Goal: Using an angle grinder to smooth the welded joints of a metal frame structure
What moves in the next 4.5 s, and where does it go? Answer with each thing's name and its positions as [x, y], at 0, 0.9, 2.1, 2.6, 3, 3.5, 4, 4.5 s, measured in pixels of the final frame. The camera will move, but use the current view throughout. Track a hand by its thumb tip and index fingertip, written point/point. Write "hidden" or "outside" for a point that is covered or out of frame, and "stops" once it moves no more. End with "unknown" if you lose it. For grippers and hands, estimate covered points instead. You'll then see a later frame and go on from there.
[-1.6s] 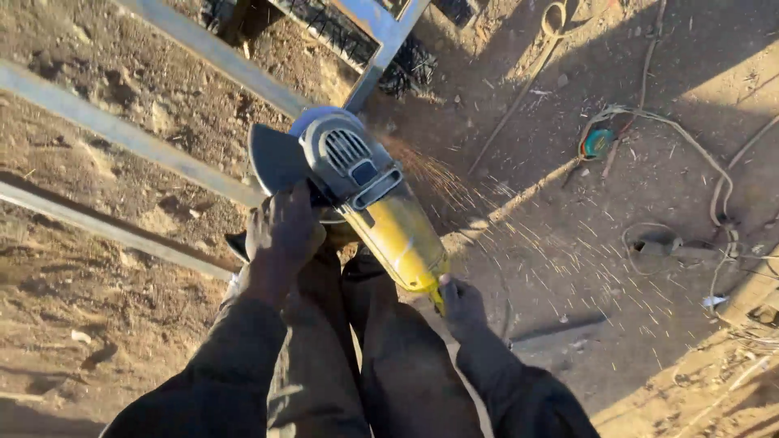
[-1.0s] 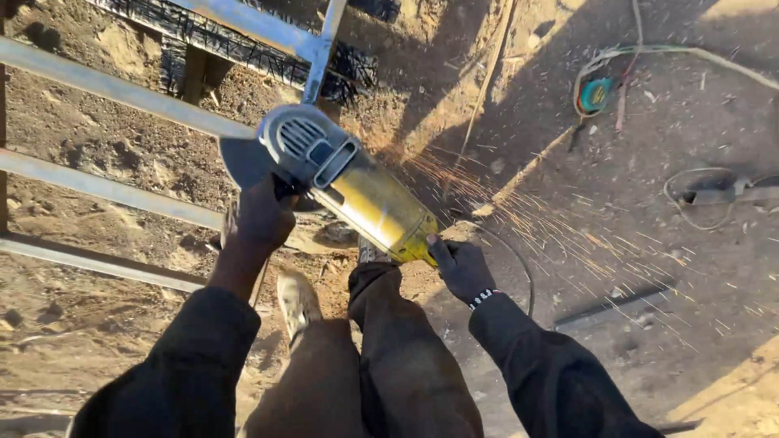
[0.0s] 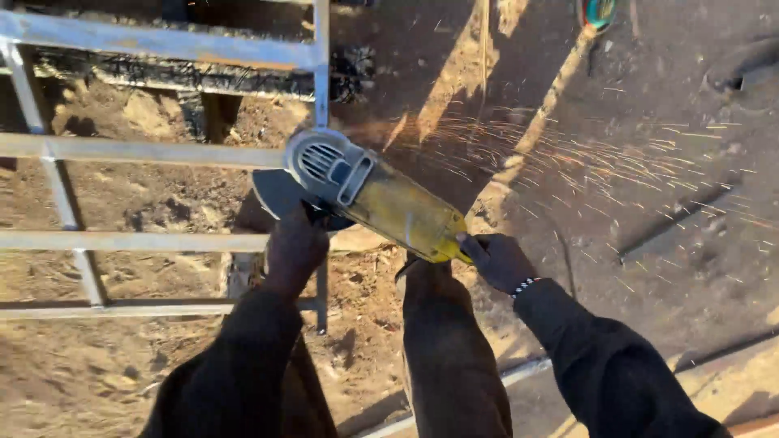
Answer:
yellow angle grinder: [368, 195] [293, 232] [251, 231] [245, 227] [261, 232] [254, 234] [263, 235] [262, 239]
left hand: [323, 223]/[311, 222] [230, 239]/[228, 232] [191, 202]/[191, 185] [176, 210]/[181, 188] [196, 210]/[203, 191] [193, 219]/[198, 202] [204, 222]/[201, 201] [203, 224]/[203, 199]
right hand: [459, 231]/[465, 259] [340, 316]/[344, 314] [273, 322]/[253, 341] [276, 319]/[260, 335] [288, 326]/[273, 337] [289, 326]/[275, 341] [289, 331]/[266, 350] [284, 328]/[263, 349]

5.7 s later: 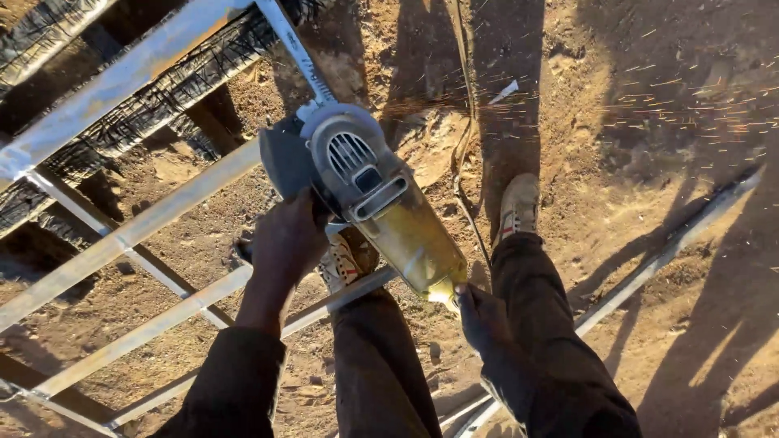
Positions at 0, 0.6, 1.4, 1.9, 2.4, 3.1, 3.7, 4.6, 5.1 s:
yellow angle grinder: [381, 207] [347, 62] [393, 149] [364, 192] [388, 168] [397, 150] [254, 170] [224, 180] [404, 97]
left hand: [326, 212]/[317, 209] [289, 83]/[270, 79] [347, 187]/[336, 190] [316, 225]/[309, 223] [342, 214]/[337, 213] [367, 208]/[361, 208] [252, 238]/[245, 230] [238, 243]/[235, 245] [352, 187]/[349, 185]
right hand: [460, 287]/[457, 305] [476, 87]/[489, 132] [511, 187]/[517, 202] [467, 231]/[482, 251] [518, 186]/[525, 198] [522, 123]/[534, 133] [336, 103]/[366, 91] [275, 97]/[321, 81] [563, 13]/[610, 27]

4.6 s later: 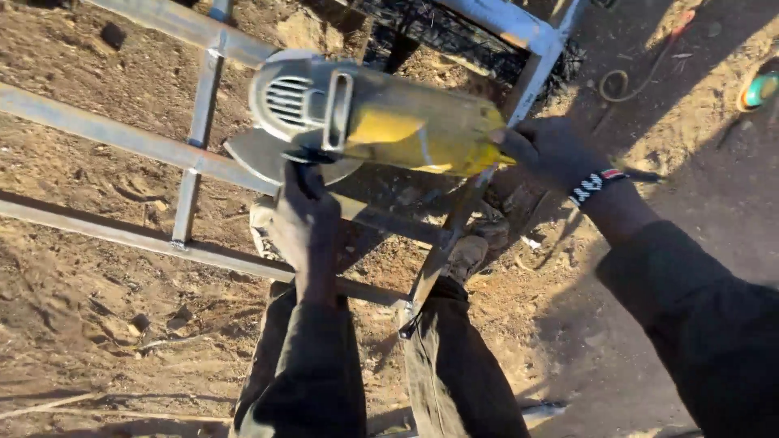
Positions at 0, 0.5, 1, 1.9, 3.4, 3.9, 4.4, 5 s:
yellow angle grinder: [371, 119] [524, 207] [318, 105] [250, 132] [314, 126] [316, 126] [308, 106] [258, 170]
left hand: [317, 170]/[300, 163] [463, 231]/[444, 221] [255, 148]/[235, 138] [159, 160]/[160, 157] unknown
right hand: [495, 130]/[506, 146] [636, 259]/[639, 287] [441, 143]/[450, 165] [375, 184]/[398, 211] [629, 48]/[640, 58] [440, 186]/[454, 213] [432, 163]/[448, 187] [374, 191]/[400, 202]

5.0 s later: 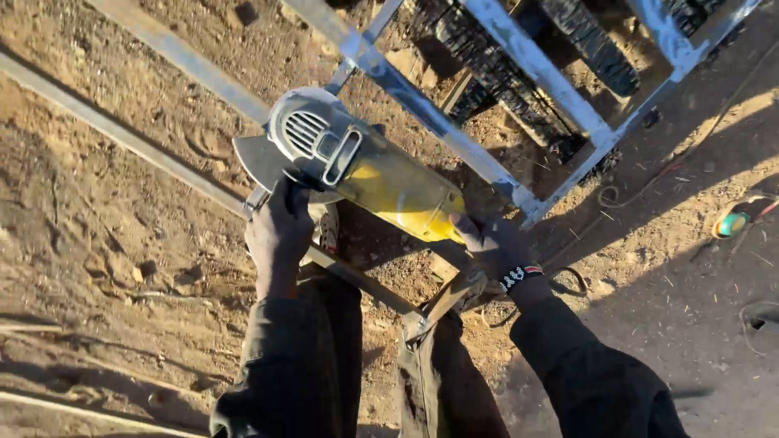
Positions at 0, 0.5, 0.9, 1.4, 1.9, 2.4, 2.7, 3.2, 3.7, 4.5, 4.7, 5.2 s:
yellow angle grinder: [359, 168] [333, 209] [324, 214] [316, 222] [350, 202] [361, 199] [380, 196] [385, 152] [396, 140] [334, 265] [332, 255] [328, 254]
left hand: [305, 193]/[296, 179] [279, 236]/[268, 225] [266, 238]/[254, 224] [255, 240]/[247, 231] [303, 227]/[289, 210] [317, 232]/[304, 219] [329, 220]/[318, 203] [315, 159]/[309, 148] [327, 145]/[319, 133] [296, 300]/[287, 289] [291, 292]/[278, 278] [283, 295]/[274, 281]
right hand: [451, 215]/[459, 230] [420, 256]/[430, 251] [414, 270]/[419, 296] [408, 267]/[416, 291] [437, 257]/[444, 270] [452, 250]/[469, 265] [474, 246]/[474, 265] [460, 242]/[460, 237] [468, 222]/[464, 256] [432, 265]/[459, 291] [445, 273]/[460, 269] [414, 280]/[438, 272]

